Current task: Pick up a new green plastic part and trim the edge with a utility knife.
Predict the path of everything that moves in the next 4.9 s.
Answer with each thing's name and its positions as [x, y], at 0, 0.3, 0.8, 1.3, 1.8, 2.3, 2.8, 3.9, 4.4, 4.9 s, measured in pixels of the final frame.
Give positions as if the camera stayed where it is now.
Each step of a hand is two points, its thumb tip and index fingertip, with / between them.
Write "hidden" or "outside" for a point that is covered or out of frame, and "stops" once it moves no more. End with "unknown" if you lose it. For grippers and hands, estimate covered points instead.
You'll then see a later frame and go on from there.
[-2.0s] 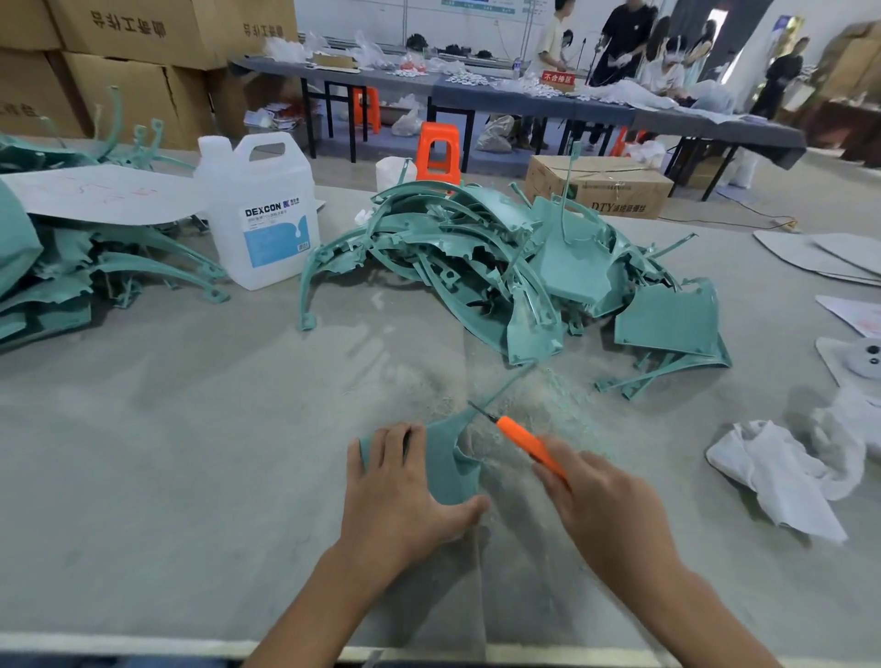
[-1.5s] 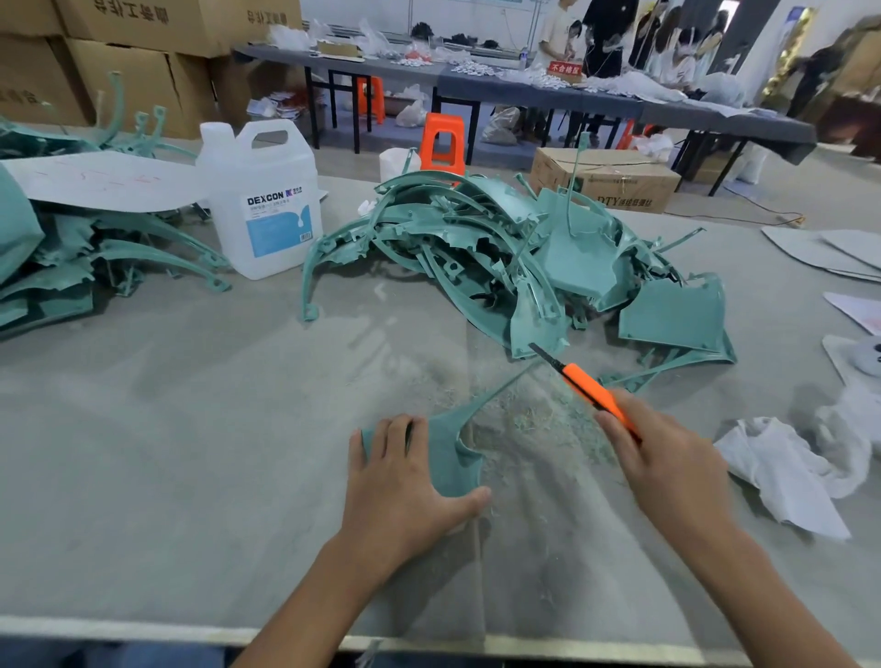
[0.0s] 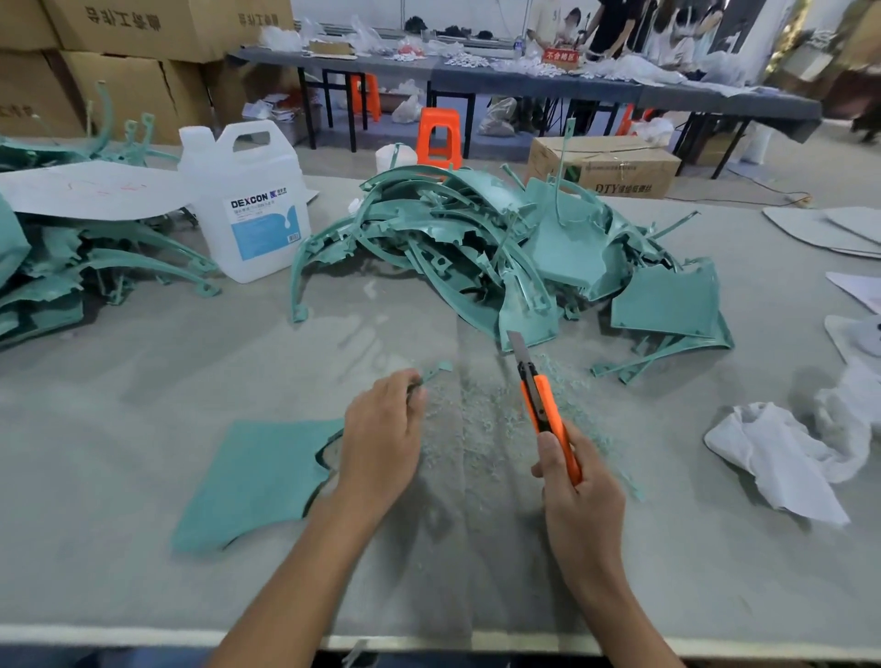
orange utility knife: [544, 409] [508, 428] [511, 426] [522, 422] [535, 414] [597, 408] [448, 504] [535, 396] [445, 453] [413, 432]
green plastic part with curved arm: [275, 468] [255, 422] [249, 407] [289, 455] [323, 463] [322, 388] [354, 455] [364, 452] [347, 439] [347, 413]
left hand: [420, 388]/[418, 385] [414, 400]/[415, 400] [417, 391]/[407, 408] [444, 374]/[435, 394] [328, 493]/[303, 387] [322, 386]/[319, 350] [354, 490]/[344, 419] [340, 496]/[343, 419] [331, 463]/[347, 411] [320, 450]/[351, 445]
right hand: [551, 438]/[544, 421] [513, 450]/[513, 438] [515, 442]/[516, 437] [525, 438]/[521, 427] [543, 436]/[539, 419] [591, 434]/[590, 426] [463, 556]/[455, 503] [535, 402]/[539, 422] [448, 491]/[439, 468] [416, 464]/[419, 446]

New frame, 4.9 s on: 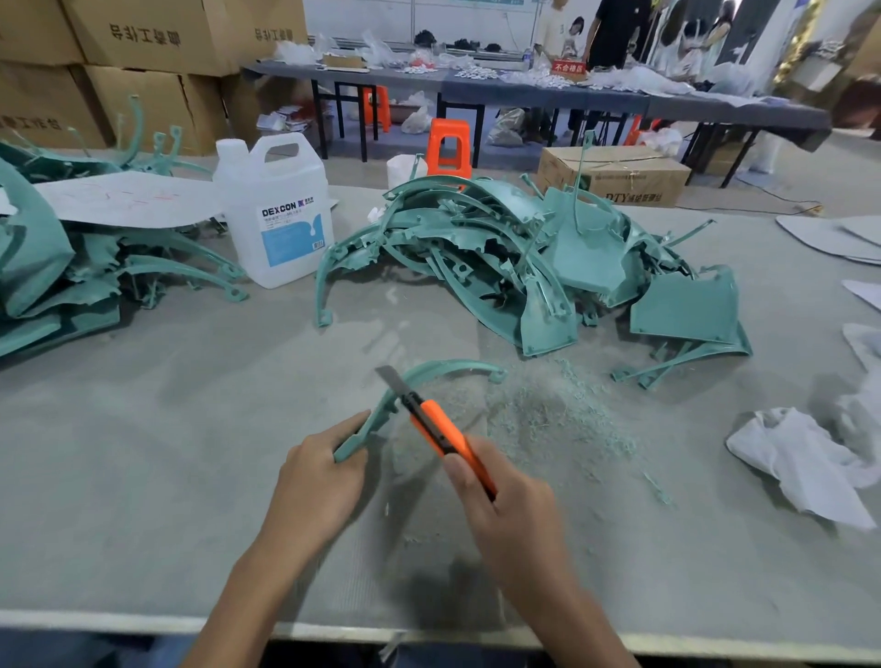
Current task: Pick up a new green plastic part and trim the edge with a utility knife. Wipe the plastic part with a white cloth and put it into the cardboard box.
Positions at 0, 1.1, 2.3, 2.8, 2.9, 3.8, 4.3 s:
orange utility knife: [443, 432] [481, 405] [519, 407] [603, 469] stops
green plastic part with curved arm: [379, 413] [370, 398] [392, 432] [343, 394] [342, 404] [368, 461] [332, 446]
white cloth: [801, 461] [801, 461] [801, 461] [778, 439] [766, 442] [415, 416] [528, 462]
left hand: [352, 449]/[384, 444] [347, 446]/[361, 455] [376, 464]/[382, 415] [339, 443]/[345, 396] [345, 443]/[347, 395] [393, 489]/[403, 464] [349, 483]/[351, 450]
right hand: [451, 462]/[451, 446] [484, 428]/[482, 422] [524, 419]/[527, 416] [727, 456]/[773, 432] [740, 461]/[776, 447] [438, 423]/[431, 403] [515, 499]/[530, 502]

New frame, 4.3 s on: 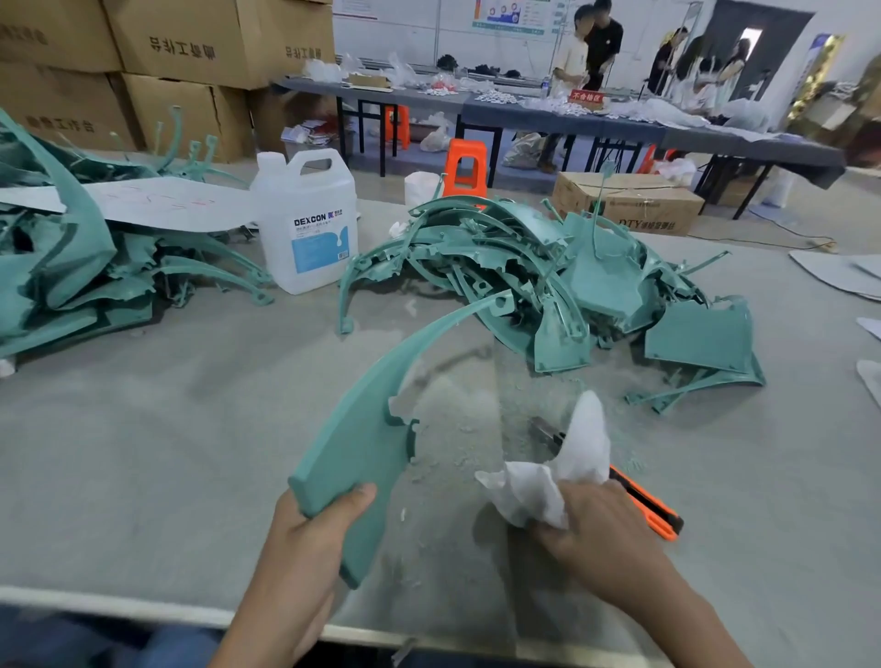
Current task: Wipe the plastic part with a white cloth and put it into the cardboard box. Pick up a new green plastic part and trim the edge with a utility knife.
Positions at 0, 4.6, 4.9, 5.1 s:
orange utility knife: [633, 496] hidden [611, 471] [614, 465]
white cloth: [548, 475] hidden [843, 465] [843, 465]

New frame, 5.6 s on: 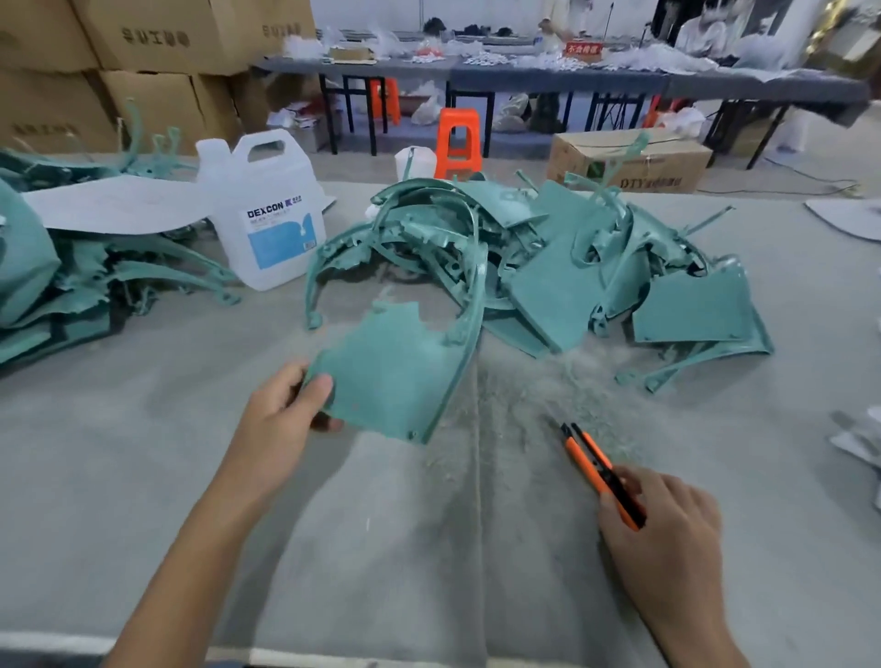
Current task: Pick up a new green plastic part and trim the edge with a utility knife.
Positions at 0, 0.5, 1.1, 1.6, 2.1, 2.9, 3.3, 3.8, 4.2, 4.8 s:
orange utility knife: [599, 470] [599, 470] [624, 458] [513, 428] [650, 454] [440, 482] [521, 437] [395, 521] [416, 479] [533, 395]
green plastic part with curved arm: [395, 372] [409, 396] [287, 396] [311, 419] [340, 445] [353, 470] [356, 468] [361, 461] [356, 473] [364, 464]
left hand: [331, 377]/[342, 374] [448, 465]/[384, 376] [272, 439]/[268, 482] [308, 465]/[315, 471] [340, 475]/[342, 433] [335, 511]/[343, 440] [347, 503]/[349, 441] [342, 506]/[356, 446] [334, 514]/[347, 445] [336, 513]/[349, 447]
right hand: [612, 501]/[616, 479] [604, 490]/[621, 483] [613, 482]/[634, 467] [506, 452]/[510, 416] [641, 478]/[641, 477] [478, 522]/[450, 452] [535, 454]/[519, 413] [431, 557]/[401, 491] [446, 518]/[422, 454] [548, 404]/[541, 391]

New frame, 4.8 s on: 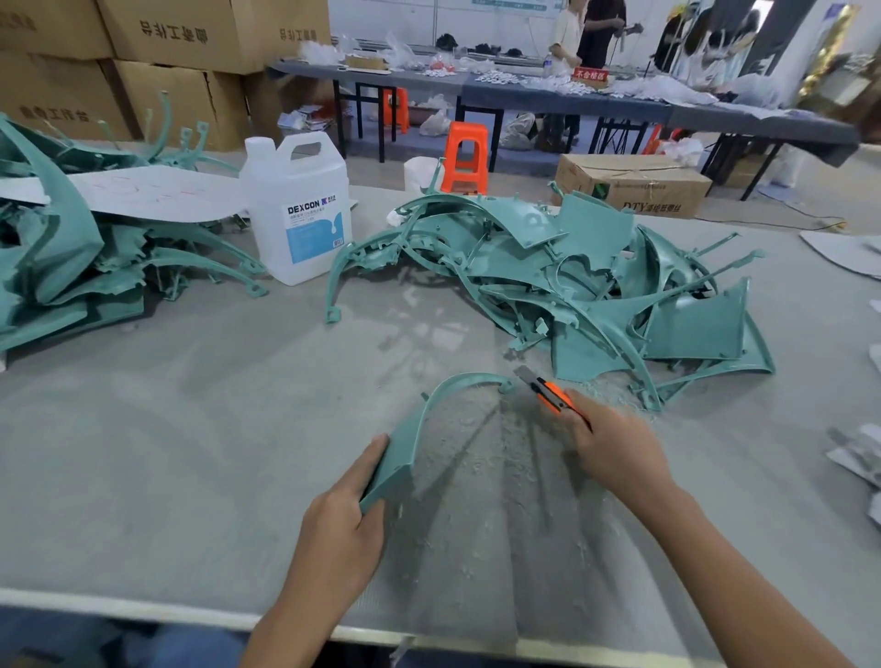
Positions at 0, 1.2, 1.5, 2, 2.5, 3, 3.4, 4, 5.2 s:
orange utility knife: [553, 398] [574, 398] [591, 415] [501, 489] [533, 446] [506, 471] [554, 427] [573, 453] [527, 463]
green plastic part with curved arm: [399, 452] [339, 476] [351, 477] [412, 476] [413, 474] [414, 475] [413, 476] [379, 471] [309, 411]
left hand: [369, 497]/[383, 435] [333, 498]/[268, 438] [377, 476]/[329, 421] [447, 489]/[396, 431] [450, 488]/[398, 432] [450, 488]/[397, 434] [450, 486]/[397, 433] [411, 489]/[377, 433] [462, 431]/[463, 434]
right hand: [568, 407]/[560, 395] [585, 417]/[581, 395] [590, 440]/[591, 463] [502, 516]/[493, 473] [533, 469]/[524, 420] [516, 488]/[497, 440] [554, 448]/[544, 414] [585, 484]/[580, 453] [529, 491]/[535, 456]

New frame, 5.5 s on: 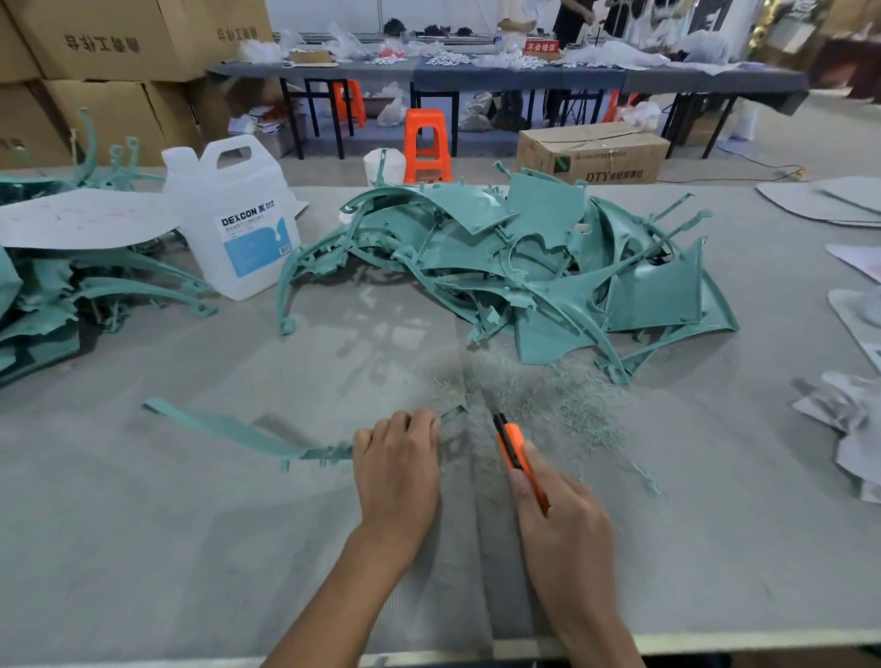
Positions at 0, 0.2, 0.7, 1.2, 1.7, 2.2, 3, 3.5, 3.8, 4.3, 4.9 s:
orange utility knife: [515, 452] [496, 454] [547, 437] [504, 445] [478, 464] [480, 463] [483, 491] [503, 467] [487, 489] [499, 489] [533, 461]
green plastic part with curved arm: [251, 437] [253, 433] [321, 496] [365, 463] [388, 460] [388, 458] [391, 443] [393, 440] [391, 444] stops
left hand: [426, 433]/[431, 439] [428, 430]/[431, 437] [451, 377]/[435, 330] [401, 494]/[356, 448] [419, 497]/[379, 443] [419, 502]/[377, 447] [411, 491]/[360, 428] [414, 484]/[372, 426] [408, 485]/[370, 437] [408, 480]/[370, 436] [393, 503]/[367, 452]
right hand: [509, 476]/[518, 433] [498, 484]/[508, 442] [547, 465]/[564, 425] [507, 474]/[519, 437] [484, 494]/[475, 460] [492, 486]/[485, 462] [506, 513]/[505, 488] [513, 498]/[517, 470] [505, 510]/[504, 485] [516, 507]/[512, 484] [541, 487]/[541, 460]

